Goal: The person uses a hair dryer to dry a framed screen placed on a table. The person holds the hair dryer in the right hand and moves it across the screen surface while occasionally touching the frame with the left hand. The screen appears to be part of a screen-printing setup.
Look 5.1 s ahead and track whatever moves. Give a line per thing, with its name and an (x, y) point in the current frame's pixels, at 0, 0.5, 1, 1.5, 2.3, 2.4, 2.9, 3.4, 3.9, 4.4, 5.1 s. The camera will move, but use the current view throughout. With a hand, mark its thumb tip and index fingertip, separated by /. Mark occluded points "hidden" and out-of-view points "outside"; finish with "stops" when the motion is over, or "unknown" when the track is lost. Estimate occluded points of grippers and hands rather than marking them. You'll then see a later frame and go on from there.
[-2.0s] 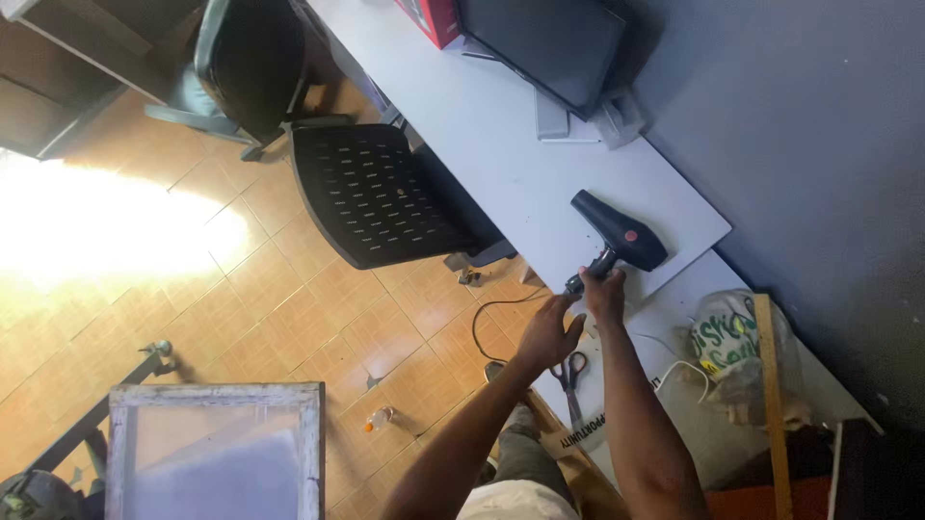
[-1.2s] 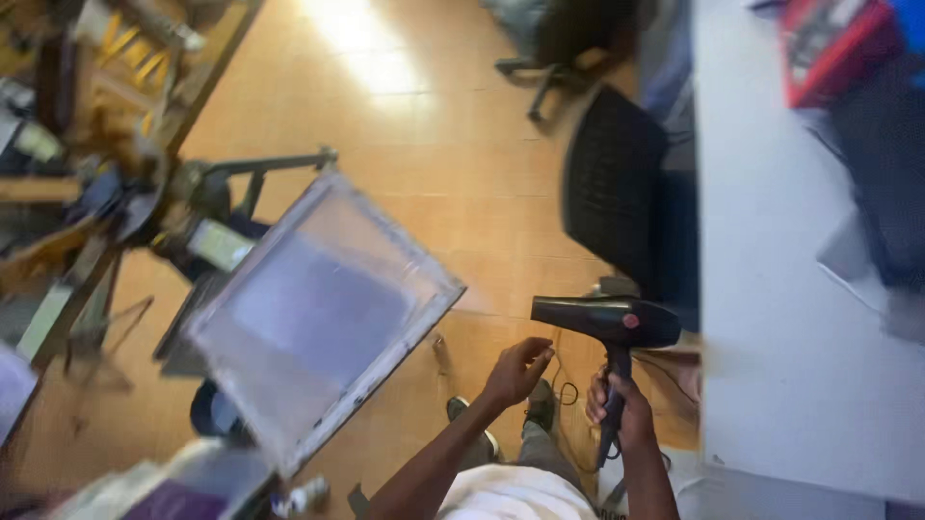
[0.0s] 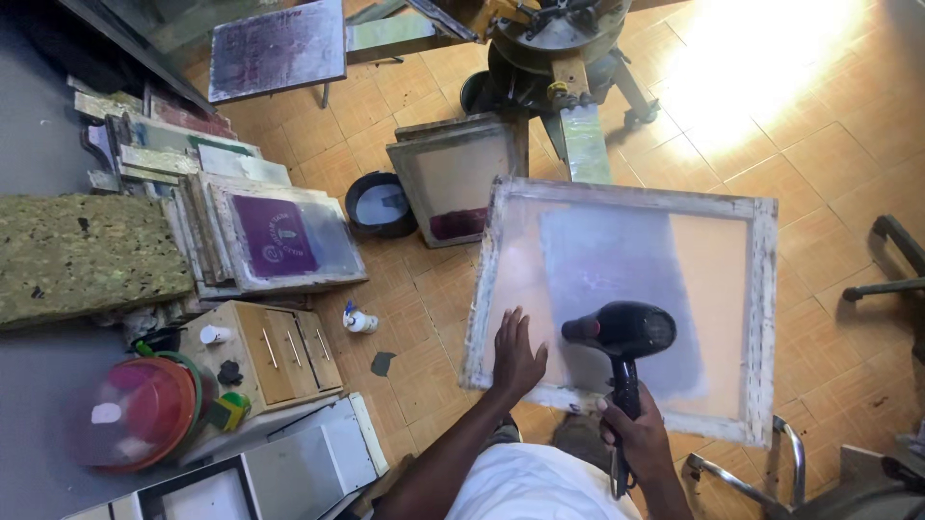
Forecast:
black hair dryer: (626, 335) (697, 299) (656, 279) (619, 272) (709, 354) (717, 364) (655, 379) (573, 296) (547, 290) (522, 264) (630, 369)
left hand: (544, 344)/(528, 316) (610, 337)/(588, 303) (605, 352)/(582, 317) (557, 332)/(533, 298) (582, 349)/(584, 339) (581, 349)/(585, 345) (560, 351)/(565, 348) (509, 327)/(513, 324) (482, 329)/(486, 323) (467, 334)/(471, 332) (511, 354)/(515, 350)
right hand: (598, 402)/(612, 396) (678, 359)/(690, 364) (653, 341)/(660, 335) (606, 335)/(619, 330) (672, 409)/(681, 410) (682, 413)/(688, 420) (629, 438)/(633, 441) (559, 357)/(571, 338) (535, 347)/(547, 331) (514, 321)/(529, 300) (604, 430)/(609, 428)

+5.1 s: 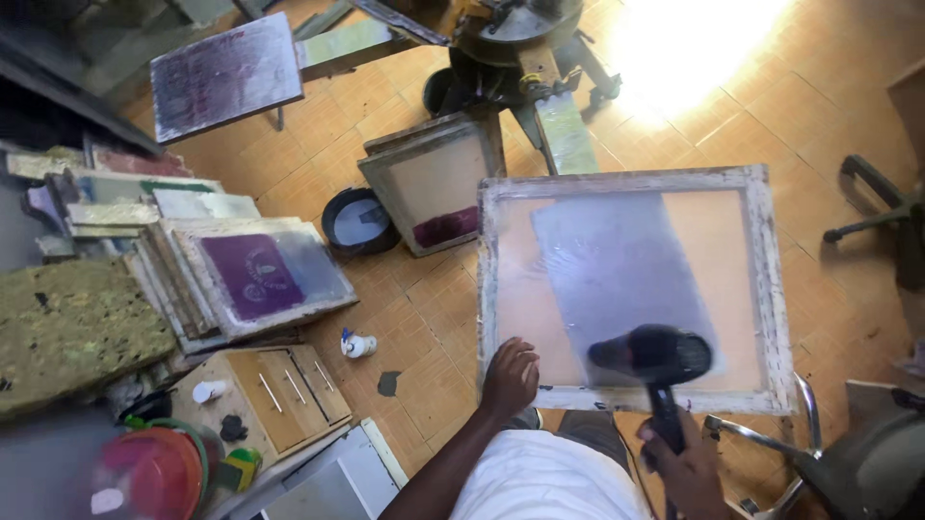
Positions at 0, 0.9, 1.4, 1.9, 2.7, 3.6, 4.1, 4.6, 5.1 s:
black hair dryer: (658, 360) (767, 381) (768, 315) (784, 264) (732, 197) (635, 265) (725, 257) (678, 259) (571, 220)
left hand: (532, 364)/(536, 359) (553, 369)/(552, 348) (569, 357)/(566, 338) (581, 353)/(566, 323) (580, 359)/(566, 325) (566, 356)/(556, 331) (563, 360)/(554, 339) (558, 358)/(551, 342) (553, 364)/(546, 349)
right hand: (644, 428)/(647, 424) (731, 430)/(746, 438) (744, 371)/(753, 365) (766, 325)/(779, 313) (722, 252)/(733, 236) (649, 331)/(650, 300) (708, 331)/(716, 313) (670, 327)/(678, 305) (586, 287)/(592, 254)

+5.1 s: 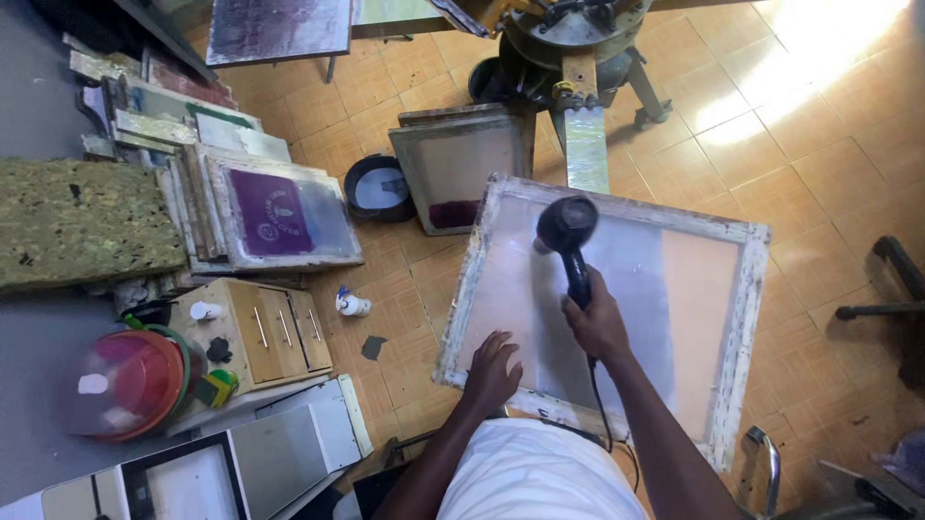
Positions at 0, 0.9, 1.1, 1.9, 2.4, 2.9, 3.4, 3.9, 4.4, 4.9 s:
black hair dryer: (567, 231) (574, 315) (611, 332) (629, 356) (597, 340) (656, 375) (659, 398) (710, 310) (742, 264) (673, 239)
left hand: (519, 364)/(517, 349) (490, 360)/(490, 350) (490, 363)/(491, 354) (500, 359)/(503, 349) (512, 359)/(516, 349) (513, 355)/(502, 318) (553, 373)/(548, 334) (566, 336)/(559, 304) (550, 358)/(543, 330) (543, 360)/(541, 333)
right hand: (564, 298)/(579, 268) (579, 388)/(591, 353) (594, 404)/(607, 379) (606, 429)/(631, 403) (573, 412)/(588, 381) (621, 435)/(634, 423) (614, 454)/(628, 451) (676, 364)/(688, 371) (703, 314)/(716, 320) (641, 298)/(649, 288)

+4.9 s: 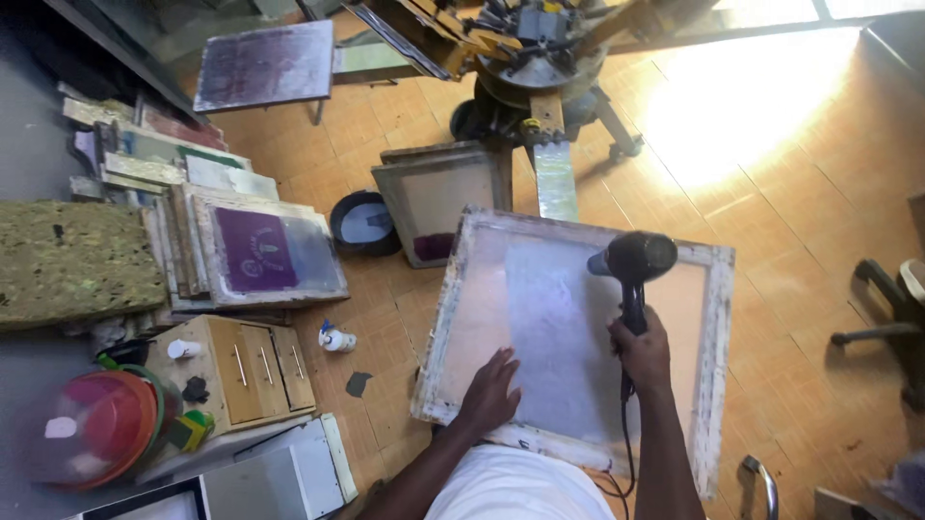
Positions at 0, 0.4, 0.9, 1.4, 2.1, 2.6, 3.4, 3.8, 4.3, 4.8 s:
black hair dryer: (636, 263) (600, 303) (597, 357) (546, 350) (496, 369) (627, 400) (714, 455) (721, 410) (667, 361) (542, 335)
left hand: (520, 388)/(517, 360) (518, 386)/(517, 362) (509, 367)/(513, 360) (433, 335)/(464, 326) (419, 368)/(431, 362) (507, 388)/(514, 384) (566, 421)/(557, 376) (553, 409)/(539, 370) (535, 394)/(522, 367) (499, 380)/(498, 364)
right hand: (609, 321)/(617, 311) (579, 373)/(593, 360) (581, 422)/(590, 413) (544, 418)/(551, 406) (508, 436)/(517, 424) (617, 472)/(627, 457) (675, 508)/(678, 509) (688, 471)/(693, 458) (652, 423)/(660, 424) (552, 392)/(561, 370)

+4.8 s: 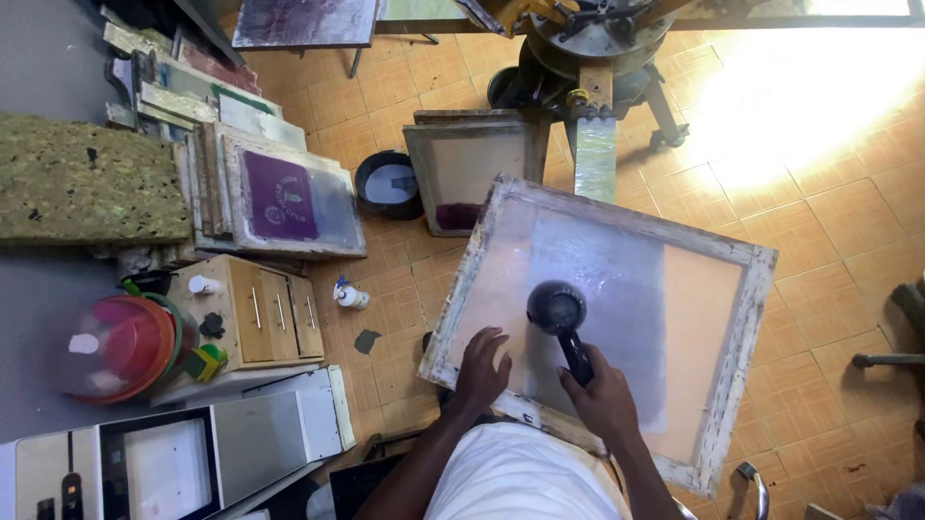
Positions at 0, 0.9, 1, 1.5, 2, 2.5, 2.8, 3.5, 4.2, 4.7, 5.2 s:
black hair dryer: (558, 313) (484, 307) (481, 315) (529, 357) (640, 367) (673, 316) (669, 295) (669, 231) (613, 259) (659, 321) (617, 310)
left hand: (507, 353)/(508, 337) (444, 354)/(449, 349) (441, 351)/(447, 348) (477, 344)/(485, 345) (525, 367)/(528, 368) (526, 373)/(506, 334) (525, 377)/(498, 338) (519, 381)/(496, 341) (517, 377)/(500, 343) (517, 376)/(504, 347) (511, 383)/(506, 360)
right hand: (561, 371)/(573, 351) (501, 366)/(508, 341) (500, 373)/(505, 349) (542, 419)/(547, 400) (623, 434)/(631, 436) (645, 374)/(652, 383) (641, 351)/(648, 357) (641, 287)/(654, 290) (598, 318)/(608, 321) (641, 380)/(640, 374) (596, 371)/(604, 369)

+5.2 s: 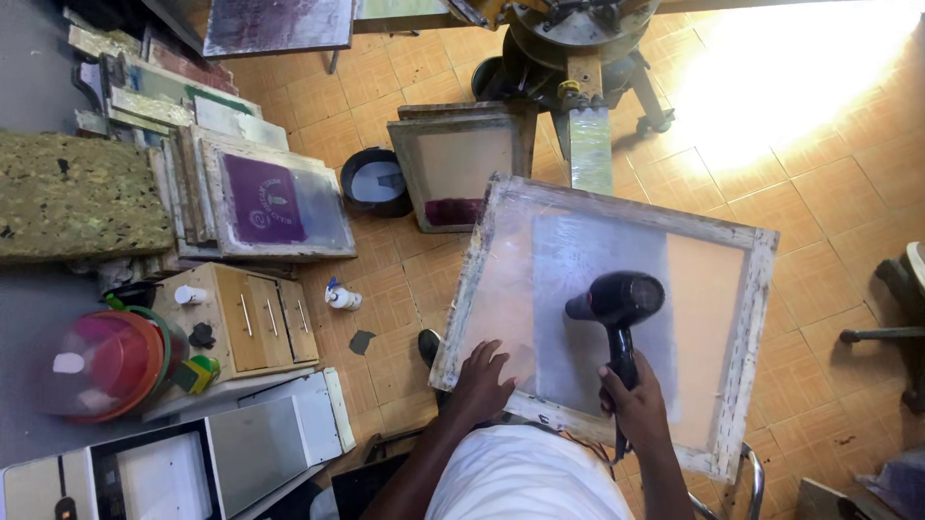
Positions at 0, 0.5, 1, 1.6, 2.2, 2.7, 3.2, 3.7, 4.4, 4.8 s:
black hair dryer: (619, 305) (569, 239) (540, 187) (522, 268) (512, 307) (501, 346) (542, 358) (573, 388) (614, 415) (625, 432)
left hand: (514, 380)/(507, 357) (497, 409)/(490, 386) (494, 405)/(491, 383) (487, 394)/(485, 374) (488, 394)/(487, 374) (453, 369)/(460, 358) (470, 348)/(480, 342) (495, 361)/(505, 346) (500, 375)/(511, 360) (533, 378)/(537, 351)
right hand: (600, 367)/(608, 364) (552, 296)/(565, 297) (527, 245)/(540, 237) (516, 330)/(525, 316) (518, 367)/(521, 347) (505, 412)/(509, 393) (513, 424)/(524, 411) (537, 438)/(543, 448) (570, 461)/(587, 463) (577, 473)/(583, 479)

